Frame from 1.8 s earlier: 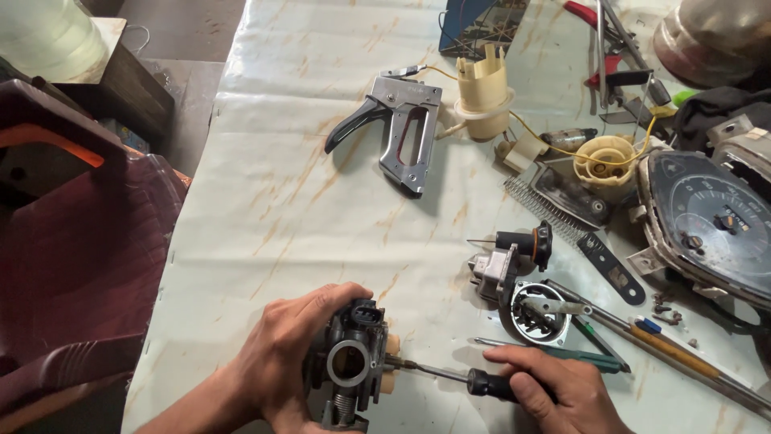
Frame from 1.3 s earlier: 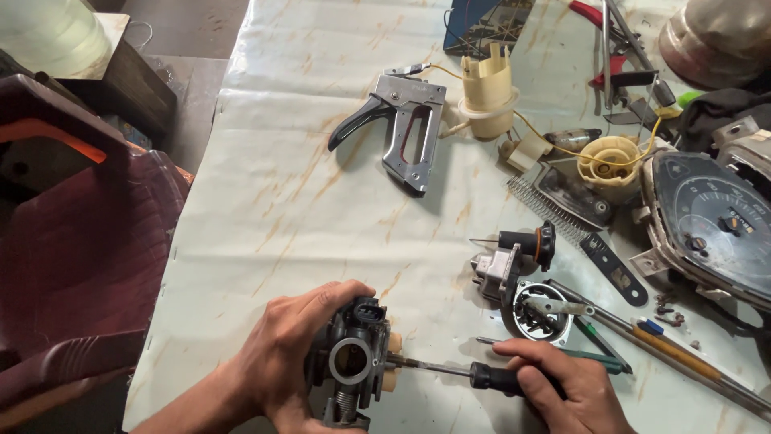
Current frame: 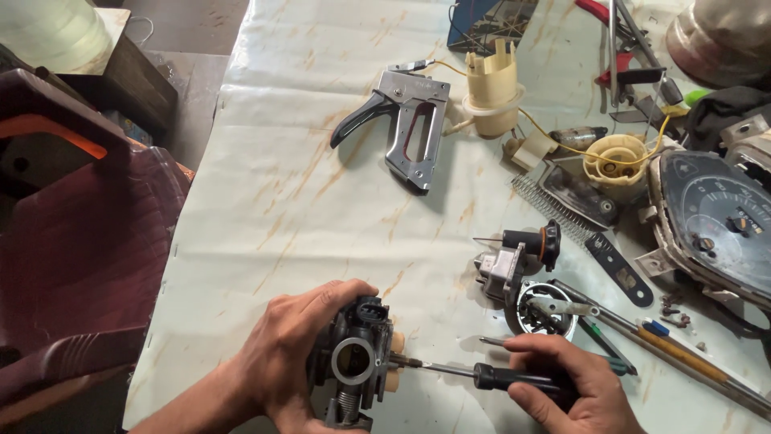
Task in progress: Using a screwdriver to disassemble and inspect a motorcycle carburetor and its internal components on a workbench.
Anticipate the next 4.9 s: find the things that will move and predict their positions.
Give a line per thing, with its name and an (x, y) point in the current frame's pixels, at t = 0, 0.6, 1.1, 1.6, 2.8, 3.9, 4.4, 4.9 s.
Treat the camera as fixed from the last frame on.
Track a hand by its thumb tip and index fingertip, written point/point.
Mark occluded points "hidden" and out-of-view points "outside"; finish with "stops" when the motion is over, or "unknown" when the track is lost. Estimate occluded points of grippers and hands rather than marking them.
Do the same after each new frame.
grey metal carburetor with tan float: (357, 360) (353, 360) (348, 366) (352, 365) (345, 361) (345, 360) (345, 361) (335, 378)
black-handled flat screwdriver: (487, 376) (490, 368) (487, 370) (489, 370) (485, 372) (480, 372) (484, 384) (463, 415)
small brass jet tube: (407, 360) (405, 364) (401, 371) (404, 370) (398, 368) (397, 365) (397, 367) (390, 384)
left hand: (361, 423)/(366, 287) (359, 432)/(363, 291) outside/(360, 296) outside/(364, 297) (348, 432)/(358, 294) (350, 428)/(357, 289) (347, 432)/(357, 290) outside/(347, 301)
right hand: (515, 388)/(511, 347) (513, 386)/(509, 345) (525, 370)/(515, 341) (516, 377)/(511, 346) (507, 396)/(514, 328) (513, 380)/(498, 341) (490, 405)/(489, 366) (441, 412)/(448, 390)

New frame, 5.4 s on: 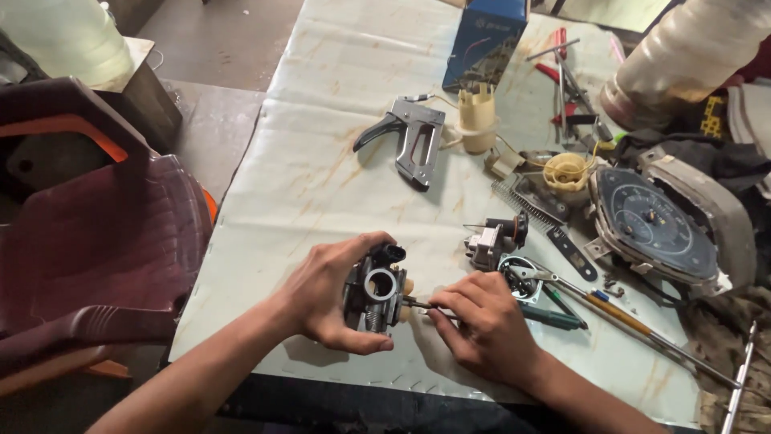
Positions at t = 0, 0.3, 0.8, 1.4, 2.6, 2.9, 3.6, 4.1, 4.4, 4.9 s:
grey metal carburetor with tan float: (377, 293) (380, 285) (382, 278) (382, 276) (380, 279) (379, 279) (379, 277) stops
black-handled flat screwdriver: (459, 321) (469, 313) (471, 307) (462, 310) (457, 312) (457, 311) (453, 324) (464, 306) stops
small brass jet tube: (417, 304) (444, 295) (447, 284) stops
left hand: (383, 343)/(388, 242) (383, 333)/(390, 237) (384, 323)/(392, 231) (383, 322)/(394, 231) (383, 325)/(391, 236) (385, 324)/(392, 235) (380, 324)/(391, 233) (383, 317)/(389, 229) stops
right hand: (432, 316)/(433, 301) (454, 308)/(457, 292) (477, 322)/(474, 299) (463, 323)/(461, 307) (459, 326)/(441, 297) (456, 329)/(443, 296) (468, 327)/(458, 312) (475, 310)/(469, 303) stops

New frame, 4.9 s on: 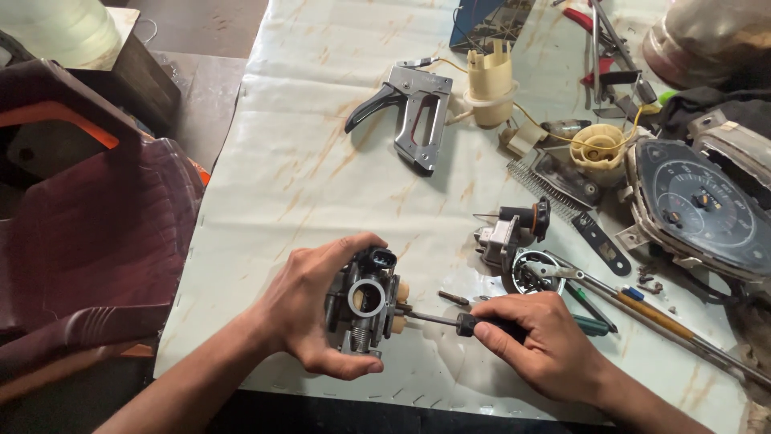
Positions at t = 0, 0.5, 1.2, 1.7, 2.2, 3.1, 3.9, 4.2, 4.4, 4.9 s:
black-handled flat screwdriver: (469, 324) (468, 323) (465, 333) (468, 324) (465, 325) (465, 340) (473, 331) (470, 332) (468, 336) (463, 334)
right hand: (480, 331)/(475, 321) (476, 340)/(472, 315) (469, 351)/(461, 319) (475, 343)/(467, 317) (472, 344)/(463, 317) (471, 356)/(462, 329) (477, 350)/(473, 322) (475, 349)/(470, 320) (470, 351)/(467, 321) (469, 353)/(466, 320)

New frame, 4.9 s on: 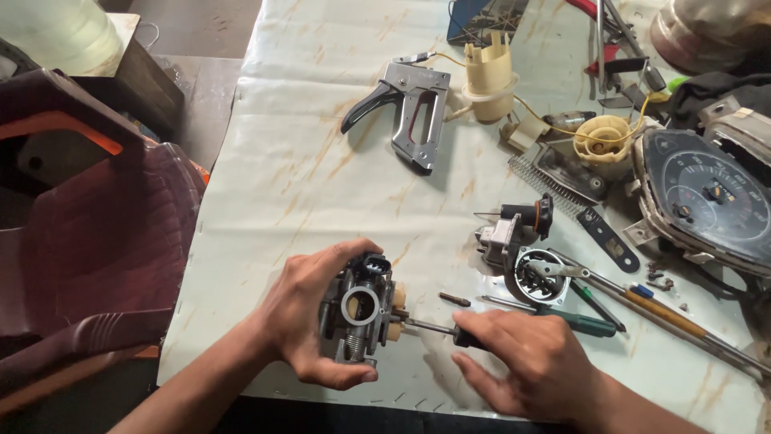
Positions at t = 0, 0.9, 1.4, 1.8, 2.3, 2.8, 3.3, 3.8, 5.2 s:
grey metal carburetor with tan float: (360, 311) (364, 313) (361, 311) (364, 314) (364, 311) (369, 297) (359, 299) (350, 315) (351, 332)
black-handled flat screwdriver: (463, 334) (465, 334) (467, 328) (467, 337) (480, 322) (471, 327) (487, 311) (486, 324) (471, 343)
left hand: (368, 366)/(373, 251) (372, 369)/(376, 251) (371, 367)/(373, 249) (372, 372)/(376, 252) (373, 367)/(380, 250) (324, 293)/(376, 241) (341, 242)/(380, 269) (347, 256)/(378, 288) (358, 276)/(373, 306)
right hand: (470, 353)/(466, 320) (463, 355)/(458, 323) (479, 337)/(470, 313) (470, 347)/(456, 327) (482, 331)/(470, 317) (466, 346)/(472, 315) (486, 330)/(491, 296) (502, 340)/(489, 308) (477, 356)/(474, 324)

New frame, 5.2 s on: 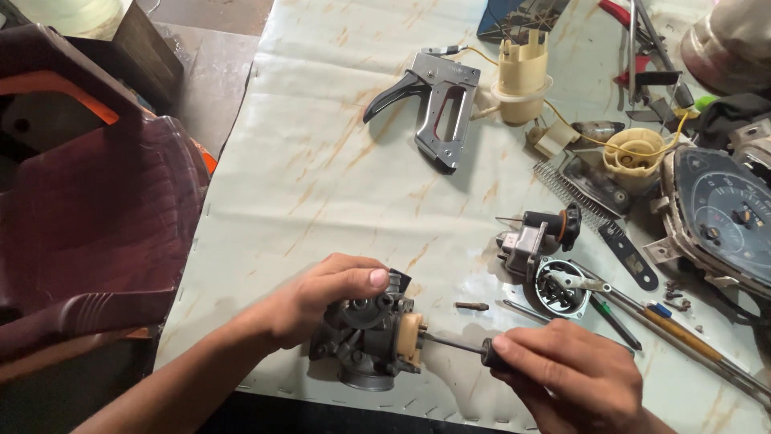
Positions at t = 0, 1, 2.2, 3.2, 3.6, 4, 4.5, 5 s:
black-handled flat screwdriver: (493, 353) (492, 360) (499, 354) (502, 370) (501, 369) (502, 357) (502, 362) (506, 362)
left hand: (380, 276)/(389, 307) (380, 278)/(392, 305) (385, 284)/(398, 294) stops
right hand: (497, 366)/(498, 334) (489, 370)/(497, 338) (510, 371)/(513, 330) (547, 387)/(556, 348) (552, 389)/(544, 358) (535, 372)/(564, 323) (529, 382)/(536, 341) (538, 372)/(545, 338)

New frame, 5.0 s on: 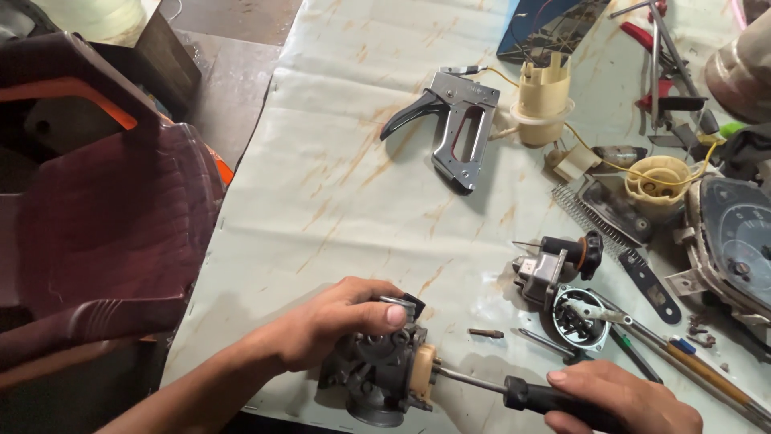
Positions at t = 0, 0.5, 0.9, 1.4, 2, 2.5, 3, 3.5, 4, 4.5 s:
left hand: (395, 315)/(408, 319) (394, 317)/(409, 320) (393, 313)/(410, 314) (392, 311)/(407, 311) (390, 313)/(409, 317) (381, 306)/(395, 299) (383, 309)/(401, 308) (385, 312)/(407, 317) stops
right hand: (549, 405)/(559, 370) (537, 419)/(546, 382) (535, 420)/(545, 393) (537, 421)/(549, 398) (535, 417)/(550, 382) (541, 429)/(549, 387) (534, 428)/(531, 405) (538, 433)/(542, 407) (542, 404)/(541, 388) (550, 407)/(541, 387)

